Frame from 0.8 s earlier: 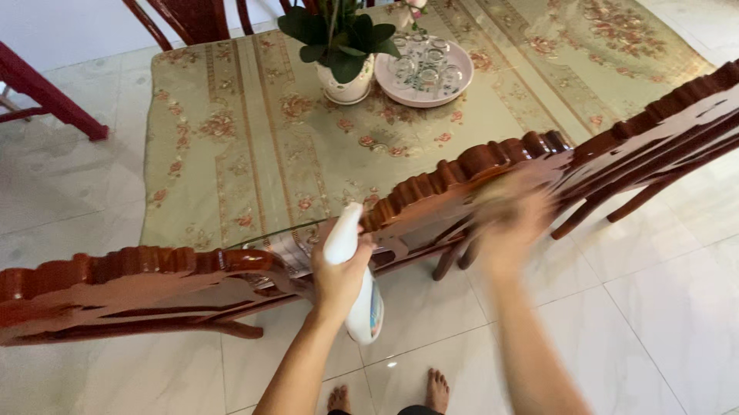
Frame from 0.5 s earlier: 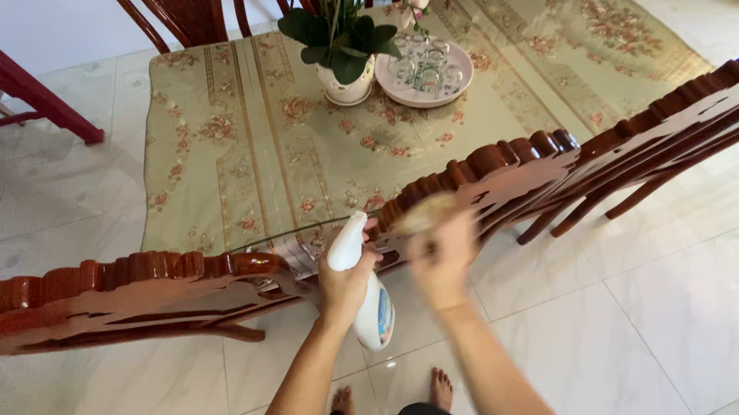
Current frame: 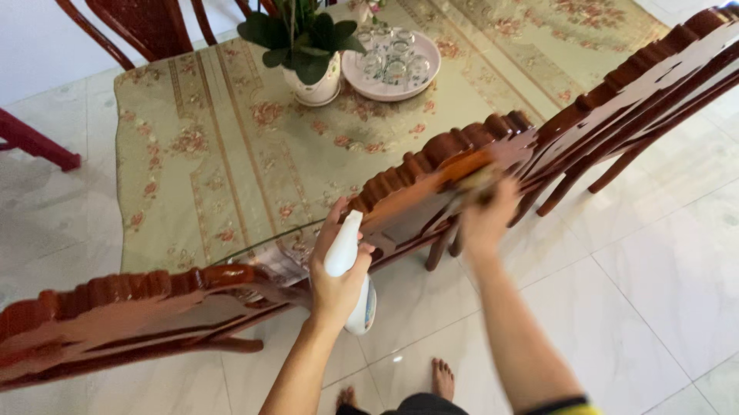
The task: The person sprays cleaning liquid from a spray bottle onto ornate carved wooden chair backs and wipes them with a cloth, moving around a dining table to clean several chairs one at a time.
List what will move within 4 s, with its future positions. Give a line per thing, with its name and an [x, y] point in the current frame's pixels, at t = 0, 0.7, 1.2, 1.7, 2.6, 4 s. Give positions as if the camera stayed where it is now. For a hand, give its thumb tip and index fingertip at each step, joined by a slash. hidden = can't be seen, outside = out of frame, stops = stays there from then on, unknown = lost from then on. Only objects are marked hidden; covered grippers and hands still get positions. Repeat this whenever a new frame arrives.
white spray bottle: [353, 277] [421, 243] [473, 209] [470, 206] [473, 201] [477, 198]
tan cleaning cloth: [476, 187] [443, 179] [484, 180] [500, 167] [510, 149] [506, 135]
left hand: [364, 251]/[352, 211] [430, 228]/[431, 216] [478, 203]/[487, 174] [467, 200]/[480, 172] [472, 188]/[482, 164] [480, 189]/[472, 181]
right hand: [466, 204]/[472, 192] [457, 186]/[467, 174] [484, 181]/[494, 172] [507, 157]/[502, 147] [506, 161]/[492, 135] [509, 145]/[498, 122]

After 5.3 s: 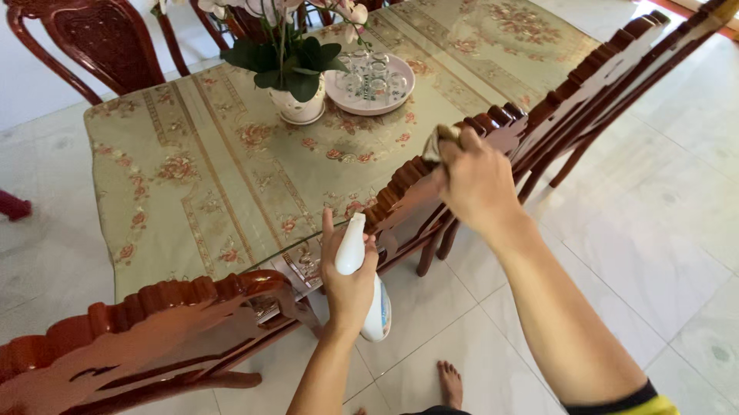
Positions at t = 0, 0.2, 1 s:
white spray bottle: [365, 280] [360, 289] [319, 347]
tan cleaning cloth: [441, 143] [429, 130] [346, 259]
left hand: [371, 245]/[365, 240] [367, 252]/[359, 246] [324, 307]/[317, 300]
right hand: [445, 161]/[440, 141] [429, 153]/[428, 139] [354, 276]/[338, 247]

